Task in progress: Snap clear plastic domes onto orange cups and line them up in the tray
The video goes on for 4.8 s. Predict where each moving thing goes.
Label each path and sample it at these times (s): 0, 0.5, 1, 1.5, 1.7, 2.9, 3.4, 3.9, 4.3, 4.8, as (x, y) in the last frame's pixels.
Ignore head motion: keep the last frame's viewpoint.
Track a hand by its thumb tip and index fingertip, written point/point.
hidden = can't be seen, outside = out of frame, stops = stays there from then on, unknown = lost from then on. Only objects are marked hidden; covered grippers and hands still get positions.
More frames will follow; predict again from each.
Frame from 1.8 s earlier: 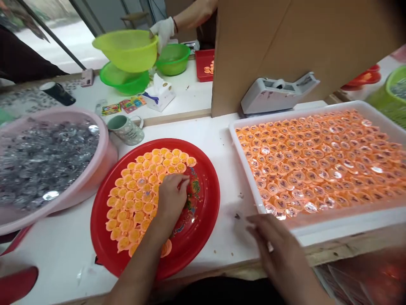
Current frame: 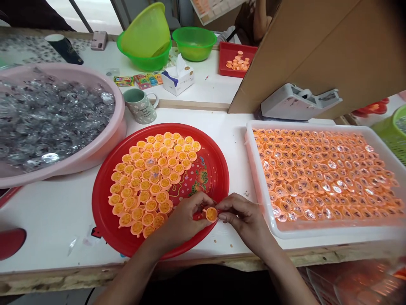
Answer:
orange plastic cup: (211, 214) (212, 216) (216, 214) (216, 219) (216, 214) (294, 202) (280, 189) (287, 188) hidden hidden
orange plastic cup: hidden hidden hidden hidden hidden (180, 166) (182, 171) (191, 179) (177, 183) (171, 191)
orange plastic cup: (166, 229) (166, 229) (166, 229) (166, 229) (166, 229) (166, 229) (166, 229) (166, 229) (166, 229) (181, 217)
right hand: (219, 213)/(216, 214) (217, 215)/(214, 214) (223, 215)/(223, 218) (224, 219)/(221, 223) (224, 217)/(223, 210) (297, 198)/(290, 196) (284, 185)/(283, 185) (293, 186)/(287, 182) (219, 220)/(206, 225) (183, 218)/(182, 221)

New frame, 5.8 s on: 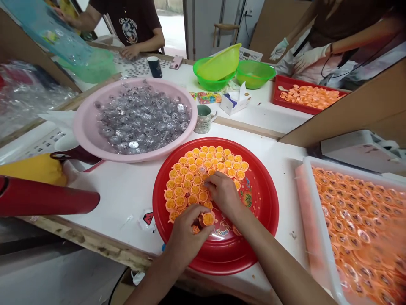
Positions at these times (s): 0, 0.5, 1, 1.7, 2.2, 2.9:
orange plastic cup: (208, 219) (216, 215) (234, 232) (247, 237) (243, 225) (259, 216)
clear plastic dome: (206, 183) (234, 216) (237, 230) (249, 234) (246, 221) (265, 215)
left hand: (210, 226)/(211, 216) (221, 222)/(220, 208) (237, 240)/(244, 230) (251, 243)/(260, 234) (244, 229)/(242, 217) (268, 224)/(256, 213)
right hand: (210, 183)/(204, 187) (236, 215)/(232, 202) (244, 232)/(237, 236) (254, 240)/(254, 244) (255, 236)/(254, 225) (272, 229)/(269, 223)

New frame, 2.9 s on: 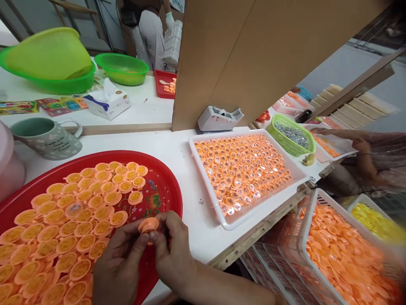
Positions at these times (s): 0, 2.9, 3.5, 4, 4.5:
orange plastic cup: (148, 226) (230, 201) (229, 209) hidden hidden
left hand: (150, 231)/(147, 223) (183, 243)/(185, 239) (184, 241)/(185, 238) (101, 236)/(109, 232) unknown
right hand: (154, 234)/(152, 228) (234, 204)/(231, 202) (229, 208)/(225, 205) unknown

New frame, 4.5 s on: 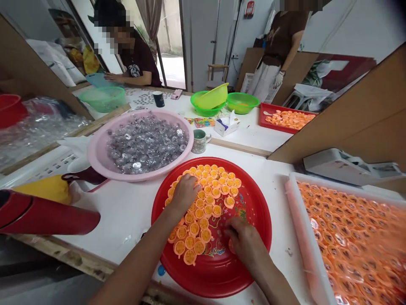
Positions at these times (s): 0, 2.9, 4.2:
orange plastic cup: (232, 246) (239, 232) (254, 237)
clear plastic dome: hidden (237, 229) (247, 229)
right hand: (230, 230)/(227, 235) (254, 239)/(250, 238) (279, 271)/(279, 262)

